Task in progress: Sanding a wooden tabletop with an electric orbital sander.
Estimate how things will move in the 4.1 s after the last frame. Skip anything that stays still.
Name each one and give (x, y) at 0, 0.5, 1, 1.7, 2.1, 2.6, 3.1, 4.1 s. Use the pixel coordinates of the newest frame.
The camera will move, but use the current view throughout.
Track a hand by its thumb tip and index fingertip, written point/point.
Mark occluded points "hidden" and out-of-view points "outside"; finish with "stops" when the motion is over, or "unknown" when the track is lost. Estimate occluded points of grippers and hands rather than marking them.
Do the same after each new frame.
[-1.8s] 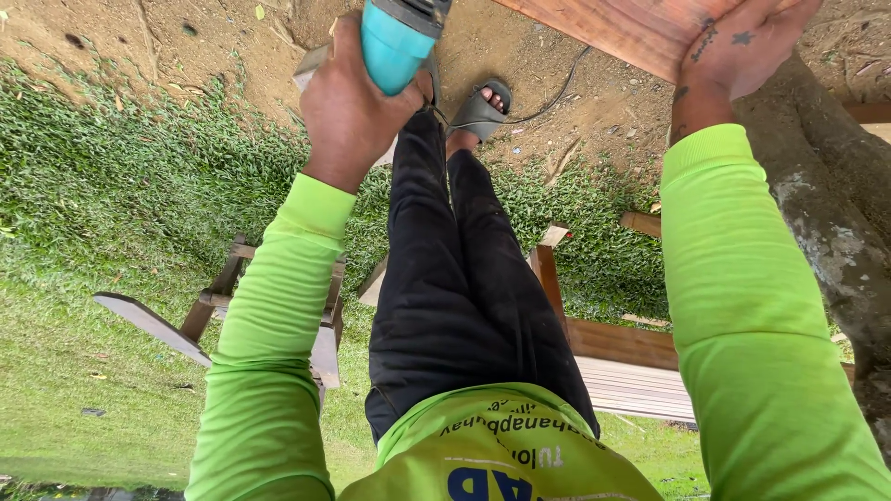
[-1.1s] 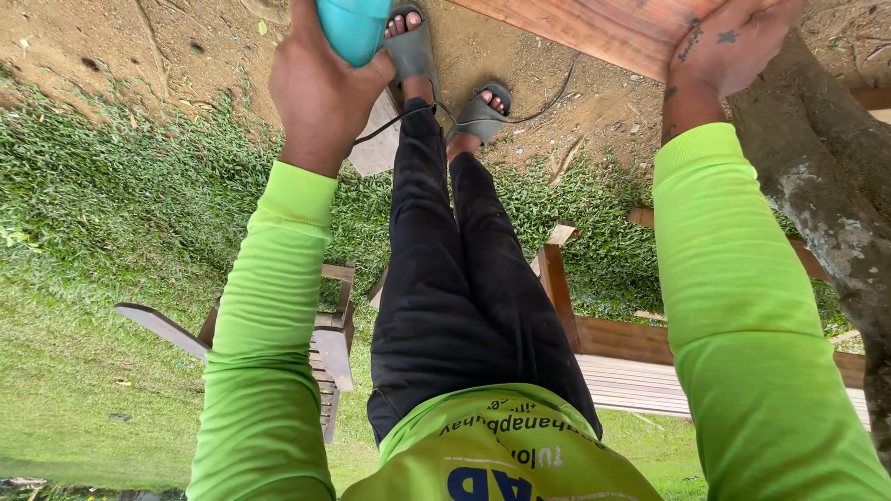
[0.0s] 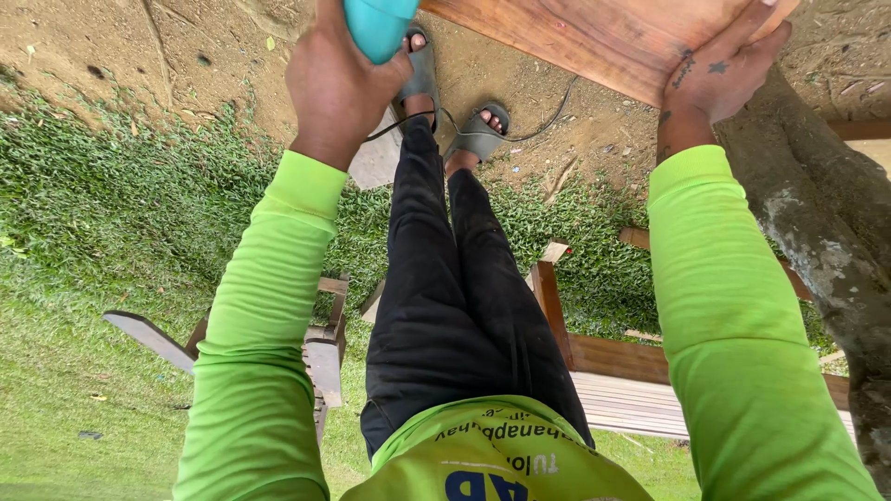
teal electric sander with green disc: (380, 17) outside outside outside (476, 4) (498, 15) outside outside
left hand: (408, 48)/outside (401, 49)/outside (421, 47)/outside (451, 74)/(418, 4) (464, 70)/(429, 6) (478, 78)/(449, 19) (463, 47)/outside (433, 16)/outside
right hand: (767, 5)/(797, 6) outside/(754, 9) outside/(774, 4) outside/(756, 8) outside/(749, 5) outside/(749, 0) outside outside/(741, 4)

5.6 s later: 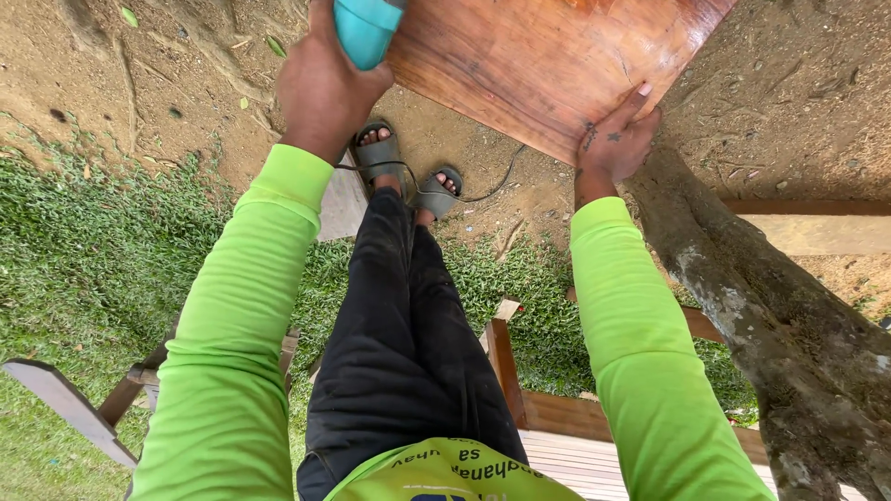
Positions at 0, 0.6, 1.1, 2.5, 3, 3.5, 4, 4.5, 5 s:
teal electric sander with green disc: (368, 19) (362, 20) (418, 48) (438, 49) (437, 56) (416, 51) (433, 50) (464, 94) (478, 134)
left hand: (380, 67)/outside (376, 68)/(328, 1) (412, 100)/(383, 37) (432, 103)/(400, 47) (435, 103)/(404, 56) (428, 100)/(389, 60) (442, 95)/(408, 56) (455, 139)/(434, 95) (468, 178)/(446, 129)
right hand: (647, 85)/(659, 104) (650, 86)/(646, 104) (646, 89)/(655, 105) (647, 97)/(643, 109) (646, 91)/(647, 105) (648, 92)/(654, 101) (654, 97)/(641, 97) (658, 99)/(657, 94) (650, 99)/(658, 94)

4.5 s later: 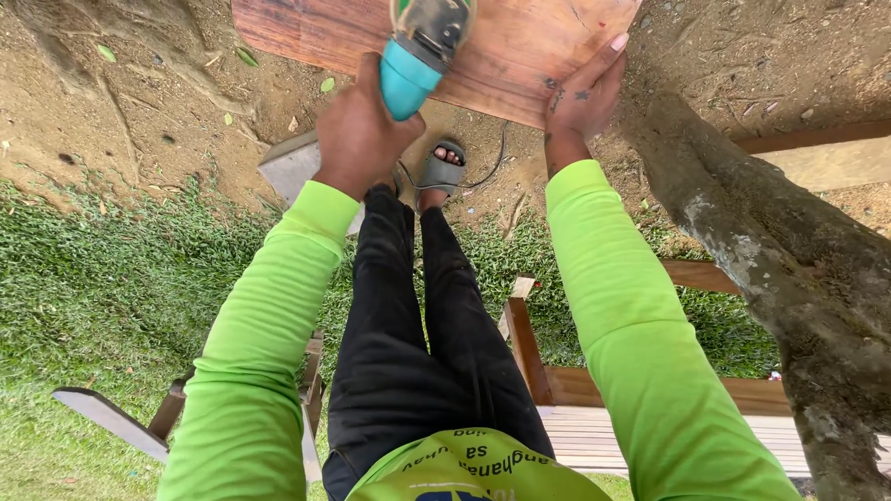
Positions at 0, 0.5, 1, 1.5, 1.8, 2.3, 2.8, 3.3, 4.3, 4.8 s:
teal electric sander with green disc: (412, 65) (433, 106) (339, 79) (362, 95) (425, 134) (335, 98) (320, 96) (319, 93) (344, 114) (321, 114)
left hand: (411, 115)/(382, 71) (430, 154)/(399, 105) (356, 121)/(314, 91) (377, 137)/(336, 98) (421, 176)/(391, 134) (347, 139)/(300, 100) (339, 137)/(288, 101) (336, 135)/(292, 101) (348, 153)/(308, 112) (328, 152)/(281, 105)

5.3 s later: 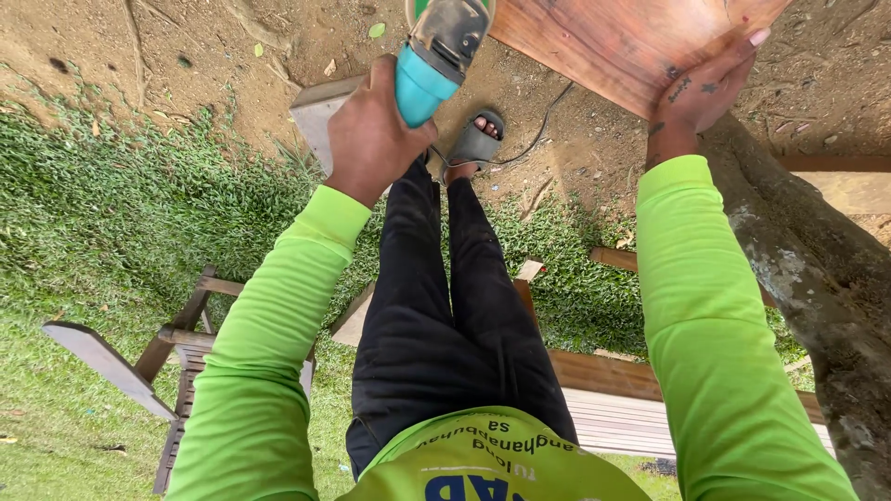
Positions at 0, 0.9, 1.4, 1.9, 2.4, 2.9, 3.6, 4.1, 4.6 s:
teal electric sander with green disc: (429, 74) (371, 33) (378, 31) (394, 44) (433, 62) (424, 19) outside outside outside
left hand: (424, 118)/(389, 57) (395, 81)/(346, 32) (407, 83)/(352, 28) (410, 97)/(366, 39) (436, 115)/(401, 54) (423, 76)/(383, 4) (412, 35)/outside (404, 10)/outside (431, 30)/outside
right hand: (755, 44)/(756, 30) (747, 66)/(750, 51) (742, 70)/(749, 58) (749, 68)/(746, 48) (737, 61)/(739, 49) (748, 65)/(742, 45) (750, 72)/(746, 60) (740, 77)/(743, 71) (746, 80)/(738, 68)

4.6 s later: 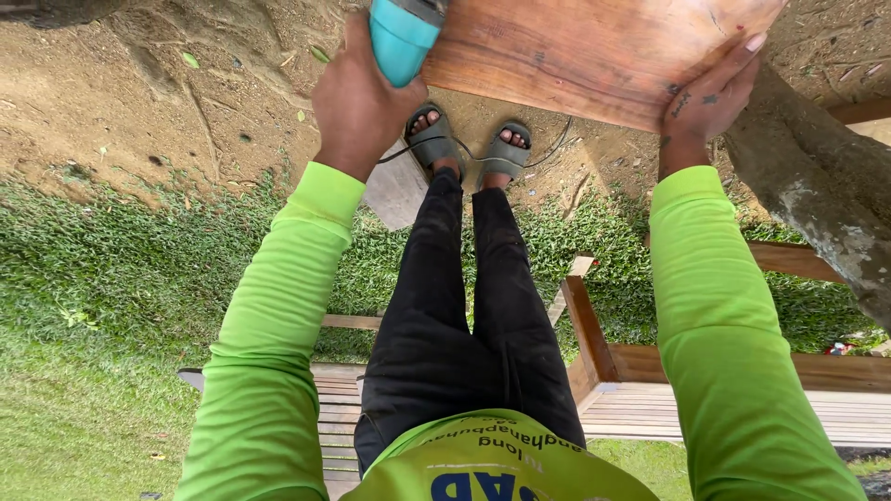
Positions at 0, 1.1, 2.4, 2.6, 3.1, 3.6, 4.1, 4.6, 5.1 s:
teal electric sander with green disc: (405, 28) (418, 66) (261, 150) (274, 130) (384, 203) (429, 248) (467, 223) (497, 208) (525, 171)
left hand: (412, 79)/(366, 17) (425, 115)/(379, 62) (318, 188)/(272, 158) (325, 173)/(282, 125) (403, 253)/(368, 213) (429, 297)/(412, 236) (460, 273)/(444, 211) (498, 236)/(474, 189) (525, 219)/(492, 174)
right hand: (758, 42)/(754, 27) (746, 40)/(741, 24) (442, 92)/(465, 31) (407, 225)/(405, 191) (405, 281)/(394, 227) (410, 302)/(421, 238) (448, 260)/(455, 214) (506, 235)/(488, 200) (498, 218)/(500, 182)

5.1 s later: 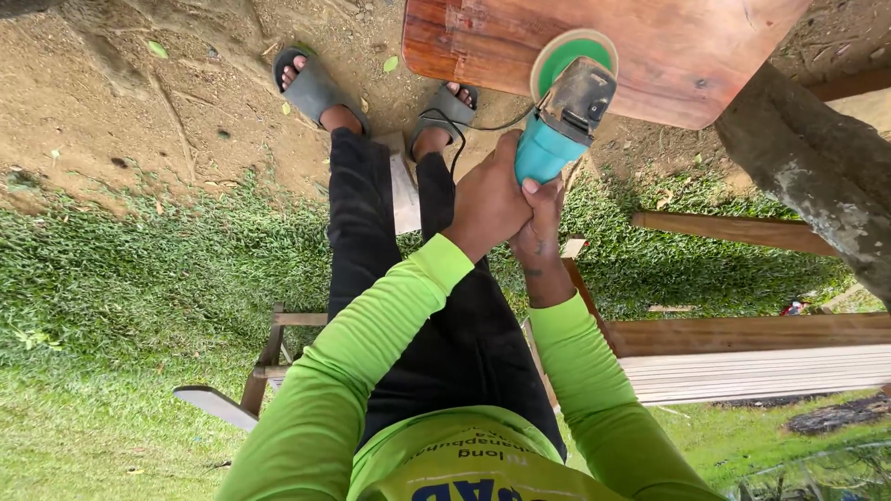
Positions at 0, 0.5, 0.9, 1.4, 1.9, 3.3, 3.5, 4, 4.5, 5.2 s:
teal electric sander with green disc: (555, 135) (557, 137) (542, 131) (555, 129) (557, 126) (548, 152) (529, 149) (475, 140) (356, 34) (393, 4)
left hand: (556, 185)/(518, 139) (554, 181)/(522, 134) (548, 171)/(510, 125) (551, 171)/(519, 126) (555, 164)/(518, 119) (541, 200)/(508, 138) (528, 196)/(489, 137) (490, 183)/(448, 128) (384, 96)/(334, 50) (414, 70)/(376, 9)
right hand: (529, 185)/(525, 148) (530, 184)/(530, 146) (518, 177)/(518, 141) (524, 174)/(517, 139) (529, 169)/(521, 134) (522, 199)/(517, 146) (507, 196)/(503, 150) (464, 182)/(457, 138) (332, 132)/(352, 80) (643, 119)/(675, 148)

